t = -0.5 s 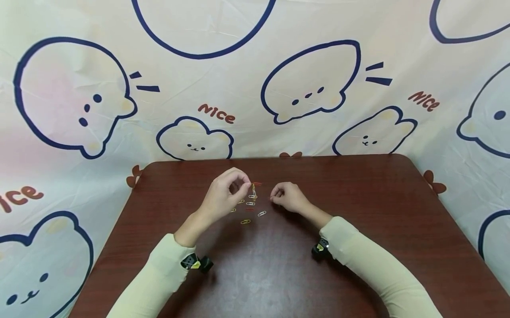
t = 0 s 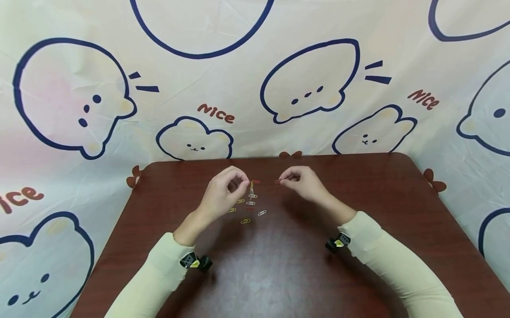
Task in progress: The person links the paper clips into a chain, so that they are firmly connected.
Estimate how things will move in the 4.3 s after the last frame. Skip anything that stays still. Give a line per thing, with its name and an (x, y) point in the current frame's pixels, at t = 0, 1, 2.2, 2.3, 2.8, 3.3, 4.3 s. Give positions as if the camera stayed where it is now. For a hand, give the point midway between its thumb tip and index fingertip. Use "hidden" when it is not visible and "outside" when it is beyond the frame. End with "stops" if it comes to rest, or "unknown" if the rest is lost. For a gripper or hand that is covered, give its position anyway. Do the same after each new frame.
paper clip chain: (252, 189) (253, 189) (253, 188) (251, 188) (251, 190) (261, 193) (256, 197)
red paper clip: (277, 182) (258, 180) (260, 179) (260, 179) (259, 179) (259, 180) (256, 182)
right hand: (275, 182) (258, 181) (260, 178) (260, 178) (258, 178) (258, 179) (253, 183)

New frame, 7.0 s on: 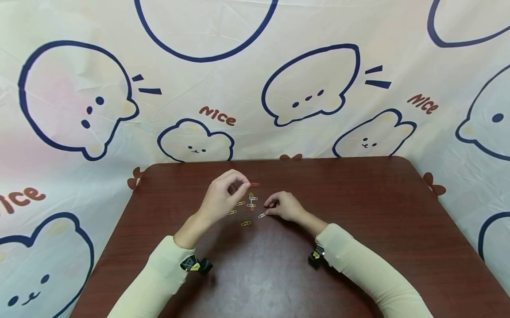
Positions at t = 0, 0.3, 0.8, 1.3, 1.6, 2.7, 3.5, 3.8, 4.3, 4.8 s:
white paper clip: (261, 216) (261, 215) (260, 215) (260, 215) (260, 215) (268, 201) (274, 190) (272, 188) (264, 185) (258, 184)
right hand: (260, 210) (258, 212) (256, 214) (258, 215) (259, 215) (266, 200) (272, 191) (270, 189) (263, 185) (256, 184)

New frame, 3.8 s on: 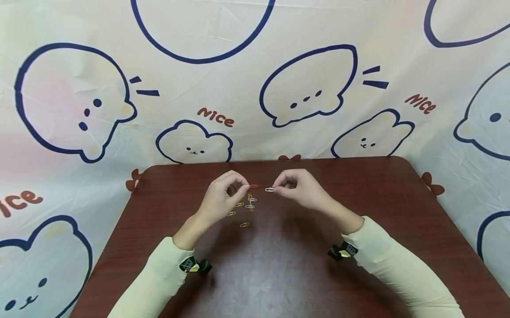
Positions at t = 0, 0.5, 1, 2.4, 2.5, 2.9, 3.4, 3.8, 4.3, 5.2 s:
paper clip chain: (250, 199) (250, 199) (250, 199) (248, 198) (250, 199) (252, 202) (261, 203) (254, 203) (251, 204) (228, 208)
red paper clip: (254, 186) (254, 186) (254, 187) (252, 185) (252, 185) (253, 188) (257, 190) (254, 192) (251, 192) (227, 196)
white paper clip: (269, 189) (262, 186) (256, 185) (260, 184) (260, 182) (259, 183) (259, 184) (256, 187) (254, 187) (231, 192)
left hand: (244, 187) (244, 188) (245, 188) (243, 187) (243, 188) (245, 192) (247, 190) (247, 189) (244, 189) (220, 194)
right hand: (269, 190) (261, 186) (254, 185) (259, 183) (259, 182) (257, 182) (257, 183) (254, 186) (253, 186) (253, 200)

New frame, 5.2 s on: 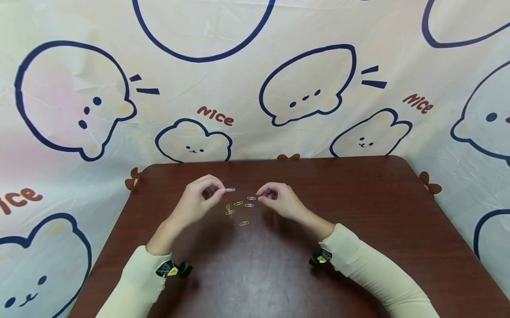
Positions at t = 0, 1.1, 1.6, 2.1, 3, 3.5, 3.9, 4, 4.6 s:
paper clip chain: (228, 206) (215, 208) (214, 209) (214, 208) (214, 207) (215, 206) (214, 206) (214, 206) (217, 208)
red paper clip: (226, 194) (213, 198) stops
white paper clip: (230, 190) (217, 194) stops
yellow paper clip: (244, 223) (244, 223) (244, 224) (245, 224) (245, 209) (240, 198) (229, 194) (224, 192) (220, 191)
left hand: (219, 192) (206, 195) (205, 195) (204, 194) (203, 193) (205, 192) stops
right hand: (253, 198) (244, 219) (241, 222) (242, 223) (242, 210) (237, 199) (226, 195) (222, 193) (216, 191)

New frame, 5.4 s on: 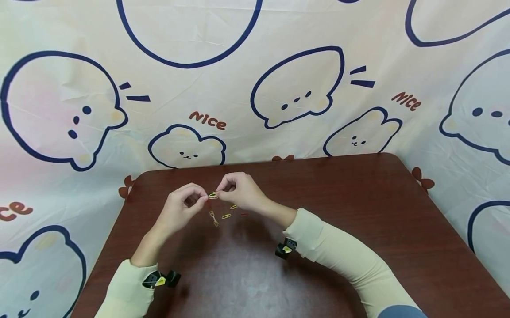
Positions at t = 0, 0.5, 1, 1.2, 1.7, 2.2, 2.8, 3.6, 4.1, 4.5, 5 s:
paper clip chain: (211, 212) (210, 211) (212, 212) (211, 214) (223, 212) (217, 215) stops
red paper clip: (210, 201) (206, 201) (206, 202) (207, 204) (219, 206) (216, 209) stops
right hand: (211, 195) (214, 193) (215, 191) (215, 192) (215, 194) (214, 196) (214, 194) (244, 193) (245, 205) (243, 207) (240, 209)

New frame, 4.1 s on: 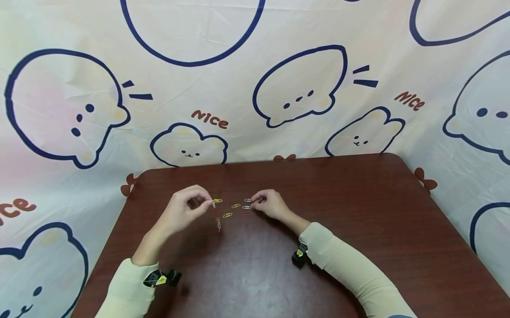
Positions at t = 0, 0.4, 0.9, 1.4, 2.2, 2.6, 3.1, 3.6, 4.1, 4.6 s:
red paper clip: (246, 213) (246, 213) (246, 211) (245, 211) (245, 208) (247, 204) (248, 199) (245, 192) (229, 193) (221, 196)
right hand: (246, 204) (244, 207) (242, 208) (241, 210) (244, 207) (246, 205) (248, 200) (245, 192) (229, 192) (218, 197)

